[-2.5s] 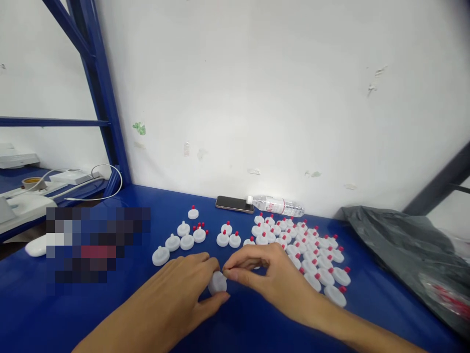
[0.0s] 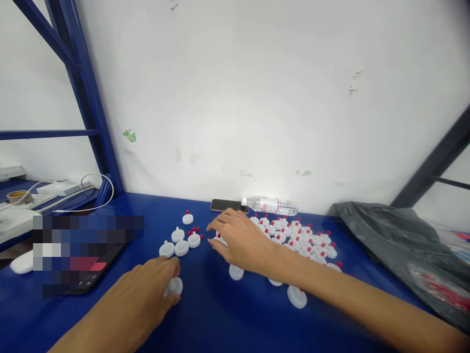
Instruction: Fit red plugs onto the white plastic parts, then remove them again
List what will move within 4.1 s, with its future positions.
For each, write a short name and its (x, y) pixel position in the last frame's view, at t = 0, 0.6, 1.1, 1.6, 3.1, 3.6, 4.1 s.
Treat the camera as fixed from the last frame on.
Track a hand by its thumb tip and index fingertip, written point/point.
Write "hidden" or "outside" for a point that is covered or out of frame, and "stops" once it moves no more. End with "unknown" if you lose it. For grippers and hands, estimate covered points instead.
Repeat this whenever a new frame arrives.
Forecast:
white plastic spout cap: (174, 287) (184, 282) (202, 272) (215, 255) (241, 228) hidden hidden
small red plug: hidden hidden (208, 260) (220, 254) hidden hidden hidden
left hand: (170, 289)/(174, 290) (184, 282)/(183, 291) (208, 275)/(203, 281) (228, 257)/(235, 246) (171, 251)/(172, 234) unknown
right hand: (211, 241)/(210, 234) (205, 235)/(207, 239) (210, 267)/(209, 265) (218, 261)/(218, 258) (242, 223)/(240, 224) (219, 221)/(217, 224) (201, 225)/(201, 229)

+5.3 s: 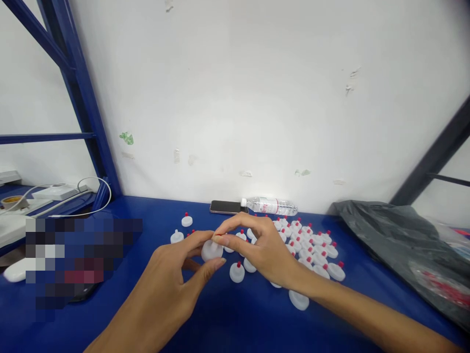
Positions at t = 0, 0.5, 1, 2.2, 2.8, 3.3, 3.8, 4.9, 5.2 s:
white plastic spout cap: (211, 251) (207, 252) (207, 256) (236, 274) stops
white plastic spout cap: hidden hidden hidden (179, 264) (198, 253) (198, 245) (198, 254) (207, 286) (214, 275)
small red plug: (214, 236) hidden hidden (238, 266) stops
small red plug: hidden hidden hidden hidden (204, 244) (207, 245) hidden (209, 276) (216, 266)
left hand: (223, 254)/(223, 235) (226, 246)/(228, 240) (227, 253)/(222, 234) (172, 267)/(182, 261) (199, 256)/(203, 250) (214, 246)/(215, 230) (225, 259)/(221, 245) (177, 257)/(187, 245) (183, 260)/(193, 237)
right hand: (217, 239)/(214, 240) (218, 252)/(213, 253) (217, 260)/(212, 260) (195, 231)/(193, 231) (204, 246)/(204, 246) (209, 250)/(203, 249) (205, 261)/(200, 265) (209, 282)/(206, 281) (210, 241)/(209, 245)

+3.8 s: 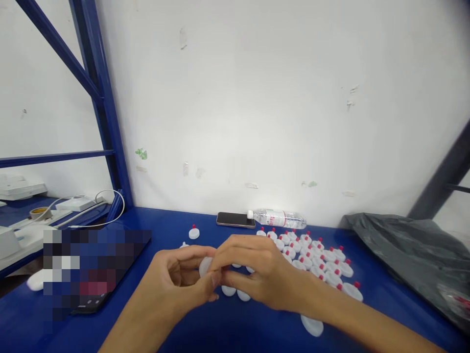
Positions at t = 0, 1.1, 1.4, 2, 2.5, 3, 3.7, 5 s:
white plastic spout cap: (207, 268) (215, 302) (223, 290) stops
white plastic spout cap: (201, 260) (201, 260) (201, 260) (194, 273) (198, 257) (203, 254) (198, 251) (245, 240)
small red plug: hidden (217, 292) (224, 281) stops
left hand: (234, 275)/(229, 259) (185, 270)/(195, 258) (191, 273)/(200, 250) (189, 274)/(194, 269) (194, 259)/(200, 251) (201, 257)/(205, 246) (213, 245)/(209, 235) (168, 280)/(196, 247)
right hand: (215, 275)/(209, 279) (217, 298)/(214, 297) (218, 255)/(217, 258) (206, 249)/(204, 254) (211, 249)/(204, 245) (214, 236)/(211, 238) (205, 252)/(206, 243) (240, 235)/(240, 233)

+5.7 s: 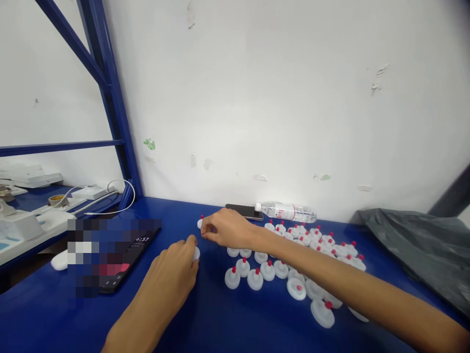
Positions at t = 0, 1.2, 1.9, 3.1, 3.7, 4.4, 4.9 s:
white plastic spout cap: (195, 254) (222, 244) (225, 253) (223, 263) stops
left hand: (192, 255)/(195, 255) (230, 245)/(229, 226) (237, 260)/(237, 239) (218, 238)/(213, 243) stops
right hand: (207, 236)/(206, 238) (228, 253)/(219, 252) (231, 269)/(220, 266) (221, 262)/(227, 258) (224, 258)/(231, 260) (239, 225)/(230, 224) (253, 213)/(242, 215)

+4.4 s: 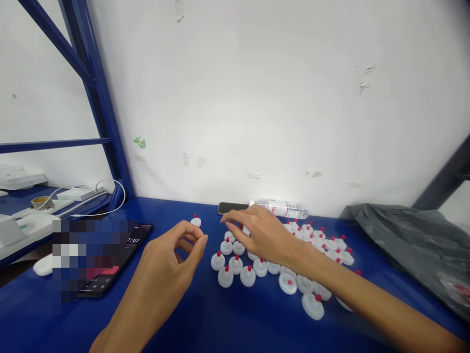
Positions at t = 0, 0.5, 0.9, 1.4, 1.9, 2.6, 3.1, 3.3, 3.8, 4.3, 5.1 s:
left hand: (209, 237)/(202, 244) (208, 237)/(204, 242) (208, 240)/(203, 244) (213, 237)/(207, 242) (207, 234)/(205, 239) (204, 233)/(203, 239) (207, 237)/(204, 238) (209, 236)/(205, 237) (207, 231)/(208, 240) (209, 234)/(209, 238) (206, 243)/(212, 227)
right hand: (230, 224)/(221, 223) (245, 212)/(233, 214) (243, 214)/(231, 217) (242, 216)/(230, 221) (240, 220)/(229, 225) (239, 223)/(229, 227) (238, 226)/(227, 230) (238, 226)/(227, 230) (237, 227)/(228, 232) (236, 230)/(227, 234) (236, 231)/(227, 235)

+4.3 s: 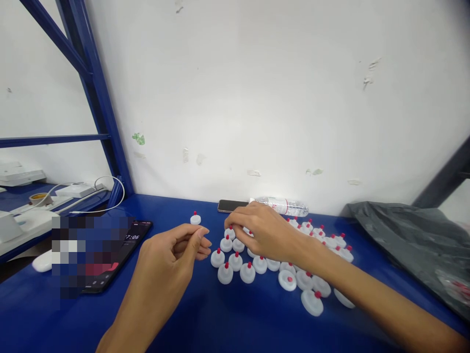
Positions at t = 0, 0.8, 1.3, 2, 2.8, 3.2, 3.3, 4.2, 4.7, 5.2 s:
white plastic spout cap: (236, 262) (236, 262) (236, 262) (236, 262) (236, 262) (240, 266) (241, 266) stops
white plastic spout cap: (248, 274) (248, 274) (248, 274) (248, 274) (248, 274) (250, 282) stops
white plastic spout cap: (225, 274) (225, 274) (225, 274) (225, 274) (225, 274) (229, 279) (231, 280) stops
white plastic spout cap: (217, 258) (217, 258) (217, 258) (217, 258) (225, 258) (238, 264) stops
small red plug: (250, 265) (250, 265) (250, 265) (250, 265) (250, 265) (250, 274) stops
small red plug: (226, 265) (226, 265) (226, 265) (226, 265) (226, 265) (230, 270) stops
bunch of white caps with red plugs: (290, 257) (290, 257) (290, 257) (290, 257) (293, 258) (297, 263) stops
left hand: (209, 231)/(209, 234) (206, 240)/(212, 223) (203, 236)/(214, 225) (204, 181)/(210, 187) (235, 214)/(243, 211) (250, 226)/(256, 218) (251, 226)/(257, 219) (256, 231)/(262, 222) (252, 228)/(257, 219) (251, 228)/(257, 220)
right hand: (237, 227)/(227, 231) (236, 227)/(227, 232) (241, 221)/(230, 225) (355, 190)/(334, 200) (318, 210)/(296, 214) (319, 211)/(293, 216) (318, 212)/(293, 216) (312, 215)/(291, 218) stops

